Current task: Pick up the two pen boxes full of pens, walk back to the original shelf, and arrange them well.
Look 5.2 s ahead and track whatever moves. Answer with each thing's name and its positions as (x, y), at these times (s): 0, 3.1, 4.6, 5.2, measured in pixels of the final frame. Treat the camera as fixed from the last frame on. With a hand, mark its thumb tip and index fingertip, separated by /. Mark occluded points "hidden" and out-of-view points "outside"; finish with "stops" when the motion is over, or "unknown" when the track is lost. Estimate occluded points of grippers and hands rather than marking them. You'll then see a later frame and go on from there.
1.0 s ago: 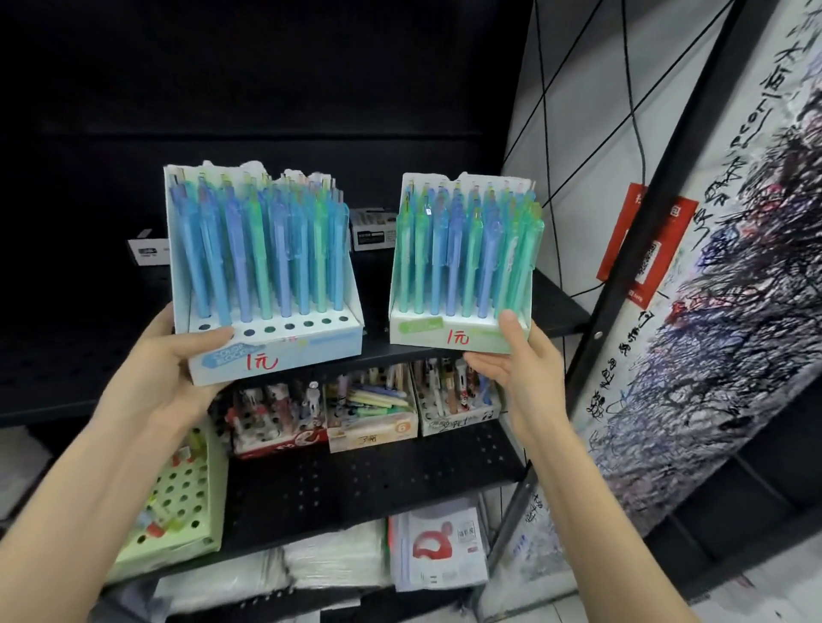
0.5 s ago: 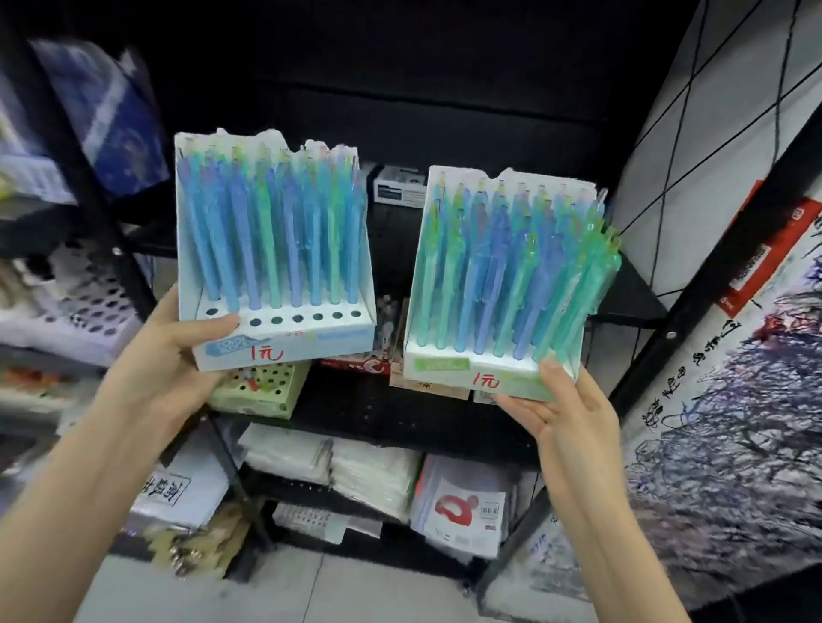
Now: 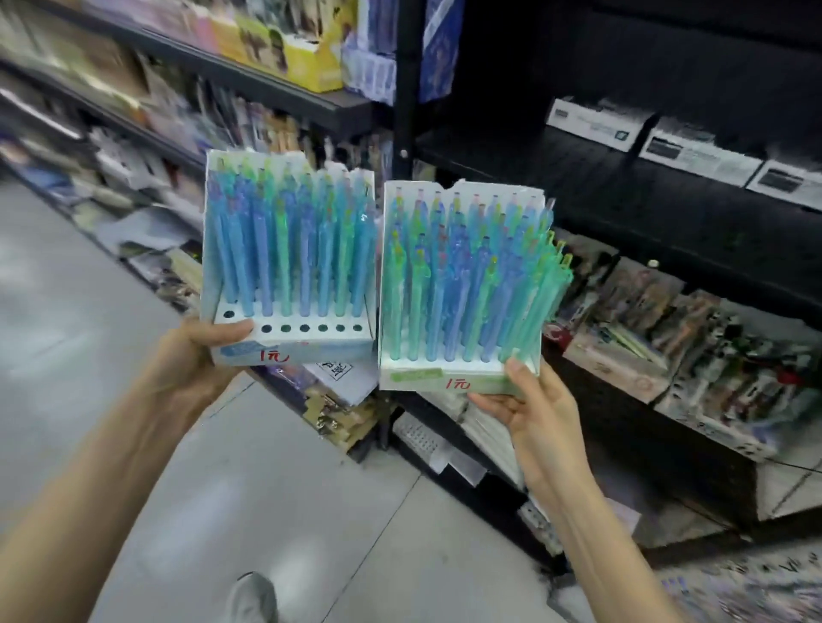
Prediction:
blue display box of pens: (290, 261) outside outside outside
green display box of pens: (467, 289) outside outside outside
left hand: (257, 329)/(279, 287) outside outside unknown
right hand: (507, 361)/(499, 337) outside outside outside

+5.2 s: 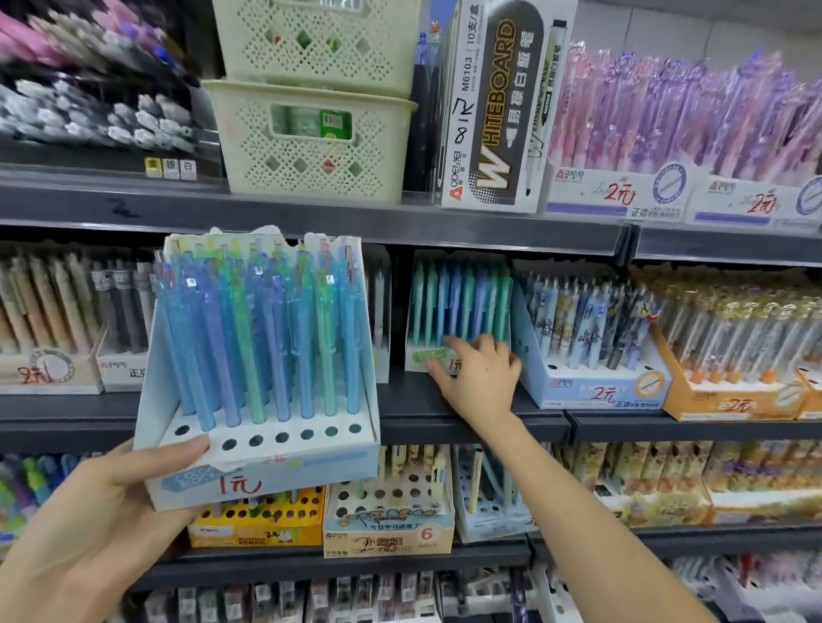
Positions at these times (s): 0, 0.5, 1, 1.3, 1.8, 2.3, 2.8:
blue display box of pens: (265, 374) (261, 379) (400, 392) (505, 365) (482, 349) (469, 337) (468, 325)
right hand: (430, 363)/(450, 343) (437, 349)/(447, 317) (564, 418)/(561, 380) (586, 433)/(576, 402) (489, 414)/(481, 398) (468, 399)/(466, 384) (475, 385)/(467, 367)

